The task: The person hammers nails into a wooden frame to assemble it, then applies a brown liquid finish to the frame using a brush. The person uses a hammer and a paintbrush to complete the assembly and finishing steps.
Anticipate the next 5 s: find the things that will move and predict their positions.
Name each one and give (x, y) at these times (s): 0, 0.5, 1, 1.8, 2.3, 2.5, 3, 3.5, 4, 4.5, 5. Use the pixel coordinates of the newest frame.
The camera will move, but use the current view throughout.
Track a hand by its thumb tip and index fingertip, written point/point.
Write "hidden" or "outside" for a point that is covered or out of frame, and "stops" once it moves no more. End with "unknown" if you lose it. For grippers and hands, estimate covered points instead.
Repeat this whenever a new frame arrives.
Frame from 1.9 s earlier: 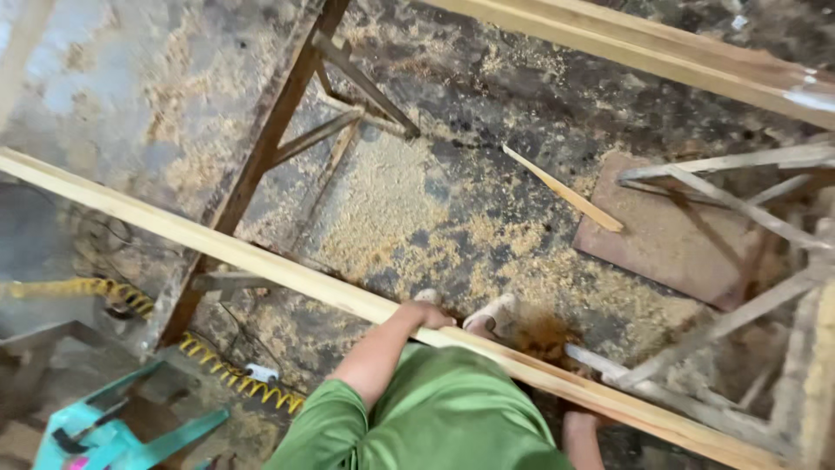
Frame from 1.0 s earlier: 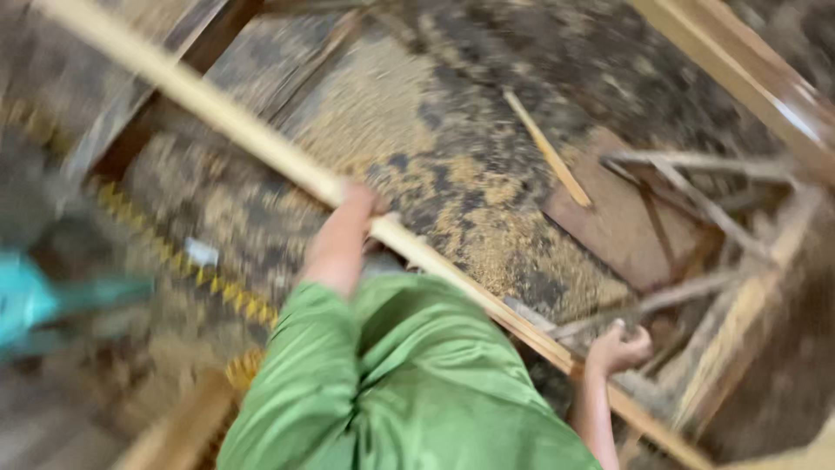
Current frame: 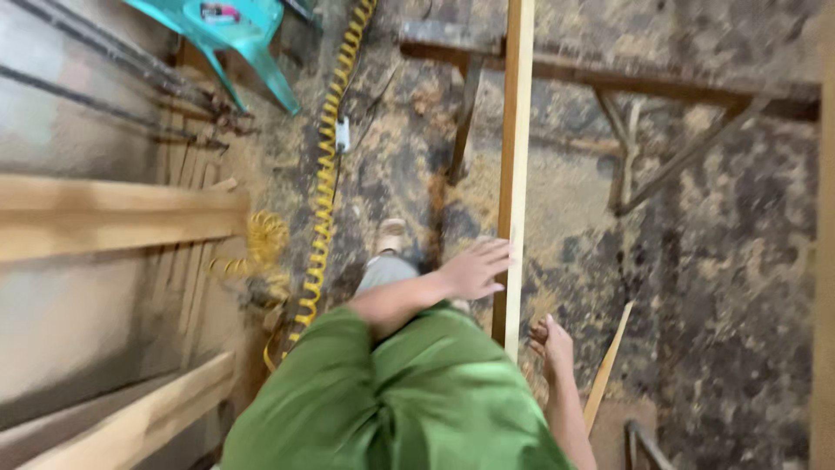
claw hammer with black and yellow handle: outside outside outside (463, 113) outside outside outside outside outside outside outside
large rectangular wooden frame: (665, 222) (652, 313) (652, 313) (652, 313) (652, 313) (652, 313) (652, 313) (652, 313) (652, 313) outside outside
left hand: (503, 286)/(515, 257) (353, 98)/(339, 101) (294, 8)/(303, 16) (406, 161)/(411, 157) (370, 418)/(375, 402) outside outside outside outside outside outside
right hand: (551, 314)/(538, 318) (519, 145)/(519, 166) (532, 131)/(537, 152) (470, 130)/(511, 124) (415, 445)/(400, 464) outside outside outside outside outside outside

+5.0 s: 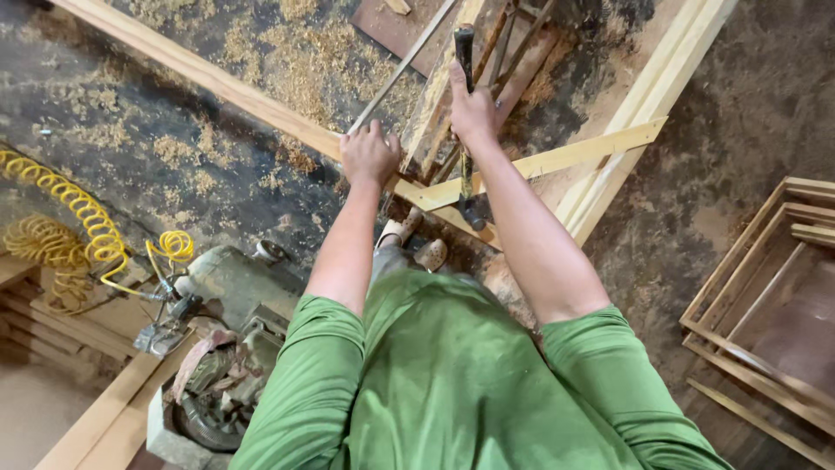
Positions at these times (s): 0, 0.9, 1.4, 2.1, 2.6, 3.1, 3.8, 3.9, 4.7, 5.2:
claw hammer with black and yellow handle: (466, 137) (494, 149) (493, 141) (478, 163) (480, 168) (475, 170) (459, 142) (452, 141) (464, 176) (462, 182)
large rectangular wooden frame: (365, 33) (382, 41) (373, 29) outside outside outside (381, 59) (385, 63) outside (368, 39)
right hand: (454, 68)/(458, 109) (491, 97)/(484, 124) (489, 90)/(484, 120) (524, 32)/(504, 66) (533, 42)/(512, 72) (531, 40)/(508, 75) (456, 21)/(449, 47) (438, 25)/(433, 53) (455, 24)/(444, 66) (475, 71)/(459, 103)

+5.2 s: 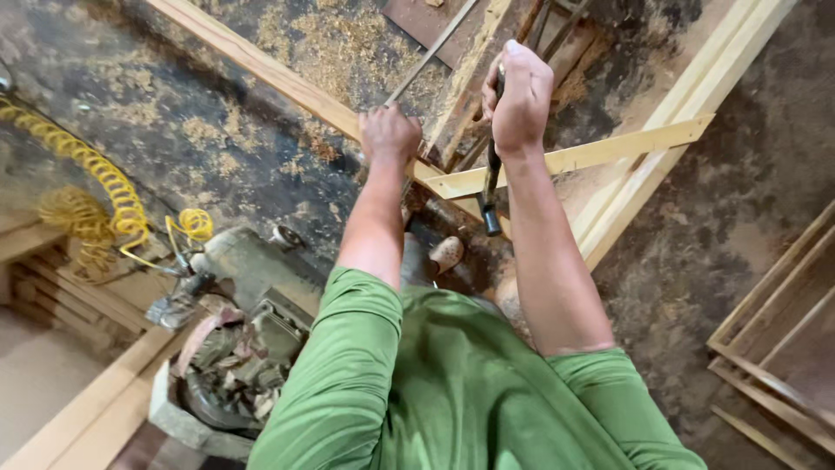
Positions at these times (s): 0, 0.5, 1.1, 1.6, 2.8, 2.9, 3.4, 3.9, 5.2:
claw hammer with black and yellow handle: (494, 157) (501, 157) (539, 244) (530, 187) outside outside (736, 230) (761, 213) outside
thin wooden brace strip with angled ends: (574, 158) (574, 158) (574, 158) (574, 158) (637, 153) (655, 153) (611, 150) (617, 148) (575, 154)
large rectangular wooden frame: (404, 26) (412, 25) (421, 50) outside (666, 9) stops
left hand: (408, 119)/(398, 120) (417, 114)/(403, 112) (431, 136)/(409, 134) (412, 112)/(400, 117) (554, 189)/(536, 165) (570, 192)/(552, 167) (527, 192)/(508, 170) (544, 186)/(501, 164) (660, 140)/(608, 154)
right hand: (517, 40)/(497, 76) (533, 61)/(509, 93) (555, 177)/(528, 201) (585, 115)/(547, 140) outside outside (777, 185)/(782, 188) outside/(815, 173) outside

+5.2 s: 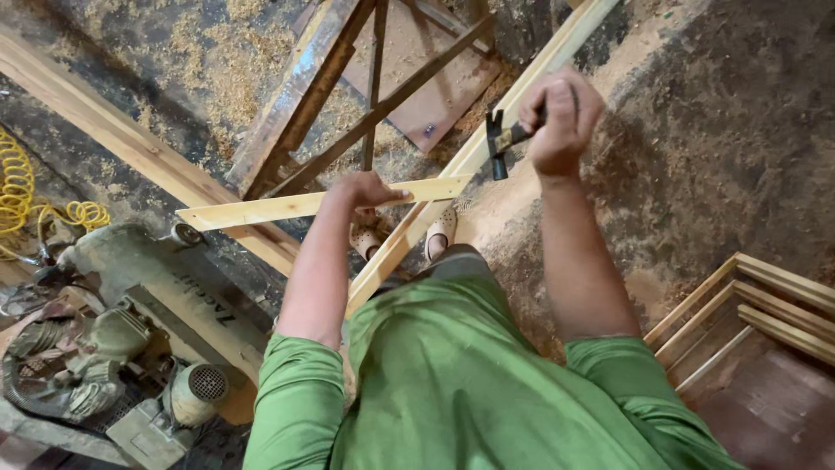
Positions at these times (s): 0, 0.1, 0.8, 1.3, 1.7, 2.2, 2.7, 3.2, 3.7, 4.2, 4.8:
claw hammer with black and yellow handle: (519, 132) (522, 133) (524, 153) (509, 171) (515, 151) (534, 144) (524, 133) (477, 115) (497, 140) (455, 220) (496, 177)
thin wooden brace strip with angled ends: (324, 204) (320, 206) (304, 250) (345, 313) (296, 229) (324, 206) (315, 211) (316, 208) (357, 200) stops
left hand: (409, 198)/(378, 204) (409, 198)/(374, 213) (414, 207)/(381, 202) (421, 226)/(411, 224) (371, 208)/(370, 207) (379, 210)/(373, 205) (378, 205)/(378, 190) (386, 200)/(380, 192) (437, 248)/(399, 246) (499, 285)/(474, 314) (439, 214)/(417, 213)
right hand: (556, 85)/(538, 111) (556, 90)/(536, 113) (539, 120)/(524, 139) (521, 157)/(508, 164) (549, 129)/(528, 136) (600, 121)/(574, 126) (594, 80)/(565, 92) (501, 89)/(482, 66) (438, 140)/(448, 154) (396, 262)/(414, 255) (449, 170)/(449, 177)

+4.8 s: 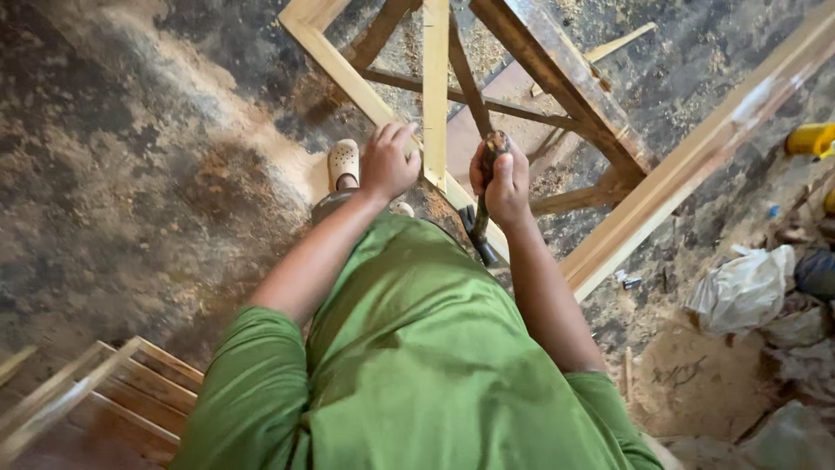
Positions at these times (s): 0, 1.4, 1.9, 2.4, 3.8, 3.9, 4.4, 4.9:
claw hammer with black and yellow handle: (484, 202) (430, 158) (482, 191) (493, 195) (424, 124) (423, 121) (422, 124) (434, 134)
thin wooden brace strip with angled ends: (436, 65) (436, 65) (418, 55) (397, 39) (421, 214) (421, 212) (426, 210) (416, 215)
left hand: (410, 151)/(411, 127) (376, 151)/(368, 125) (434, 103)/(413, 84) (406, 90)/(408, 80) (380, 227)/(372, 234) (377, 224)/(373, 230) (382, 222)/(374, 232) (389, 99)/(327, 98)
right hand: (509, 153)/(480, 157) (405, 65)/(394, 92) (534, 156)/(493, 152) (538, 164)/(495, 158) (404, 19)/(398, 53) (402, 19)/(397, 55) (401, 9)/(402, 53) (406, 16)/(409, 54)

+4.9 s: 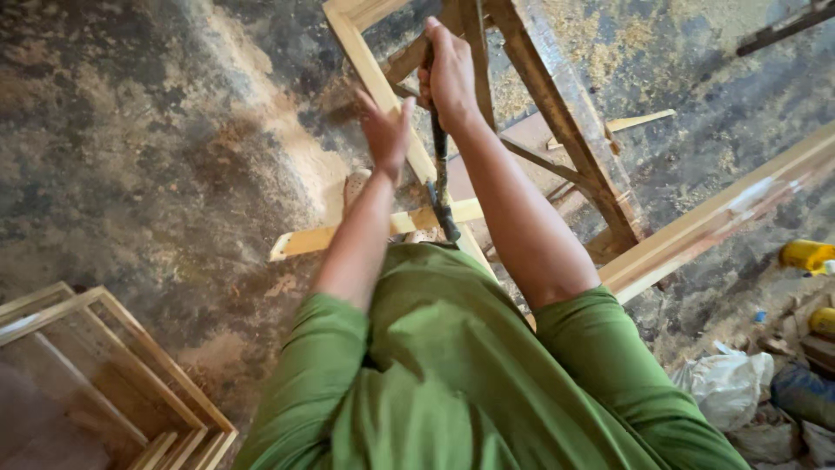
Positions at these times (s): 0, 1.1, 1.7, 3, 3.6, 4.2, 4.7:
claw hammer with black and yellow handle: (440, 141) (463, 193) (493, 261) (484, 253) (467, 165) (421, 127) (422, 130)
thin wooden brace strip with angled ends: (407, 222) (416, 230) (421, 230) (466, 153) (409, 214) (397, 216) (394, 214)
left hand: (408, 103)/(348, 88) (427, 205)/(401, 193) (417, 234)/(399, 224) (413, 213)/(417, 200) (406, 234)/(391, 211) (412, 231)/(389, 215) (405, 92)/(344, 84)
right hand: (438, 23)/(433, 59) (481, 110)/(462, 141) (530, 245)/(505, 258) (562, 255)/(518, 254) (511, 74)/(487, 112) (397, 11)/(404, 49) (404, 15)/(404, 51)

